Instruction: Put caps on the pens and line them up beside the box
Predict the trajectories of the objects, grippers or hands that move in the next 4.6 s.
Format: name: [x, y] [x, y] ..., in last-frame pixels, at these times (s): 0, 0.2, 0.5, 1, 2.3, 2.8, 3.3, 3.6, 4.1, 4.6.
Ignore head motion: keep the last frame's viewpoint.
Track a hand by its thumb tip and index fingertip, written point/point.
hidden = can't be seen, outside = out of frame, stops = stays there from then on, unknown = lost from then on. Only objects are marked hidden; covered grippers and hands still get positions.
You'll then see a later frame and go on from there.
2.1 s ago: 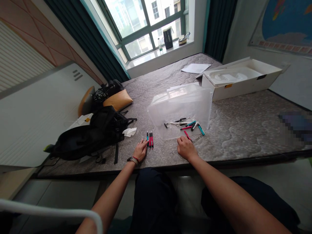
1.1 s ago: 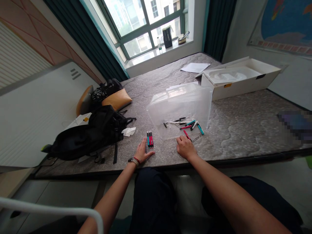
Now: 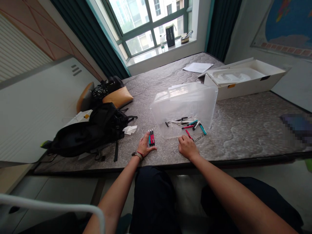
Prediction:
right hand: [181, 144]/[180, 142] [181, 144]/[180, 142] [181, 144]/[180, 142] [180, 144]/[180, 142] [186, 135]/[183, 139] [190, 140]/[196, 147] [184, 119]/[181, 119] [181, 120]/[178, 120] [183, 120]/[180, 120] [184, 117]/[183, 117]

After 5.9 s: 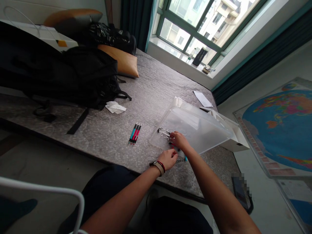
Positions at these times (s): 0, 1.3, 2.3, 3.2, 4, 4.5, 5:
red pen barrel: [174, 155] [174, 155] [174, 155] [174, 153] [179, 146] [175, 152] [178, 175]
left hand: [177, 155]/[177, 157] [177, 156]/[177, 158] [165, 135]/[166, 139] [174, 146]/[173, 146] [179, 146]/[182, 145] [176, 156]/[176, 154] [175, 173]/[177, 174]
right hand: [172, 139]/[170, 138] [179, 136]/[178, 135] [184, 147]/[183, 148] [174, 157]/[176, 159] [177, 146]/[175, 144] [180, 148]/[179, 149] [186, 141]/[183, 139]

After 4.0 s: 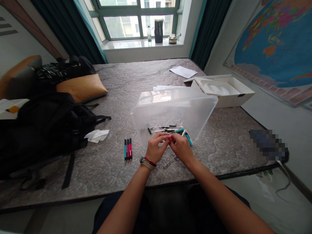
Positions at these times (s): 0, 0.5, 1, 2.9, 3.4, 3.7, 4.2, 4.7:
red pen barrel: [171, 139] [171, 148] [186, 168] [182, 166] [178, 159] stops
left hand: [169, 141]/[172, 138] [173, 151]/[173, 149] [183, 167]/[186, 167] [179, 165]/[183, 165] [176, 160]/[179, 159] stops
right hand: [170, 140]/[168, 138] [177, 138]/[178, 139] [182, 126]/[179, 125] [150, 132]/[152, 133] [163, 129]/[164, 127] [152, 129]/[151, 127] [150, 129]/[150, 127] unknown

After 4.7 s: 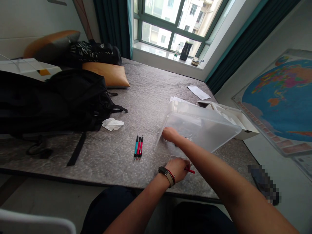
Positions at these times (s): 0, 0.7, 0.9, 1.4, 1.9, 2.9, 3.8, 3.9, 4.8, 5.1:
red pen barrel: [191, 171] [189, 167] [184, 163] [171, 145] [176, 147] [171, 146] stops
black pen grip section: hidden hidden hidden hidden hidden hidden [195, 157] [195, 157] [189, 151] [188, 153]
left hand: [186, 170]/[189, 170] [185, 170]/[186, 169] [183, 165]/[182, 163] [171, 148]/[170, 144] [176, 149]/[177, 145] [194, 177]/[188, 178] [197, 158]/[200, 155] [196, 159]/[201, 155] [193, 154]/[192, 150] [191, 155]/[192, 151]

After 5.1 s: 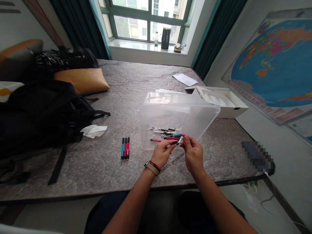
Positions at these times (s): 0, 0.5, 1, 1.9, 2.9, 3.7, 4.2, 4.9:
black pen grip section: [172, 144] [172, 144] [172, 145] [167, 145] [174, 163] [172, 163] [172, 163] [163, 143]
left hand: [175, 145]/[177, 141] [175, 147]/[176, 142] [175, 147]/[178, 144] [168, 146]/[172, 142] [175, 167]/[177, 164] [173, 167]/[174, 164] [172, 165]/[174, 163] [168, 146]/[169, 144]
right hand: [186, 138]/[181, 135] [178, 140]/[174, 139] [183, 137]/[174, 137] [174, 134]/[170, 137] [157, 133]/[153, 129] [175, 131]/[173, 129] [172, 131]/[171, 129] [176, 140]/[175, 139]

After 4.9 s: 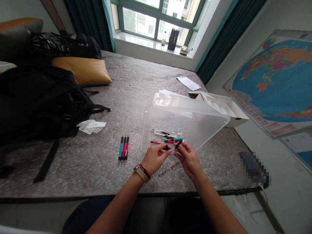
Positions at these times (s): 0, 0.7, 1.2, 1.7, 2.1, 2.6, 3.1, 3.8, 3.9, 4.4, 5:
black pen grip section: [166, 148] [173, 159] [182, 153] [166, 144] [165, 142] [165, 141] [165, 141] [166, 143] [167, 143] [173, 149] [183, 154]
thin white ink refill: hidden hidden hidden [180, 147] [181, 149] [177, 154] [178, 156] [179, 158] [179, 158] [185, 156] [197, 151]
left hand: [172, 151]/[172, 149] [174, 160]/[176, 159] [183, 155]/[187, 152] [169, 143]/[173, 139] [167, 143]/[171, 139] [167, 141]/[169, 138] [167, 142]/[169, 138] [166, 144]/[170, 140] [166, 144]/[170, 140] [174, 150]/[179, 147] [185, 157]/[187, 152]
right hand: [180, 146]/[178, 144] [177, 132]/[176, 130] [175, 135]/[174, 135] [177, 150]/[177, 151] [178, 155]/[180, 154] [177, 163]/[172, 161] [178, 163]/[175, 157] [177, 162]/[172, 156] [177, 162]/[172, 156] [183, 156]/[177, 149] [193, 150]/[185, 146]

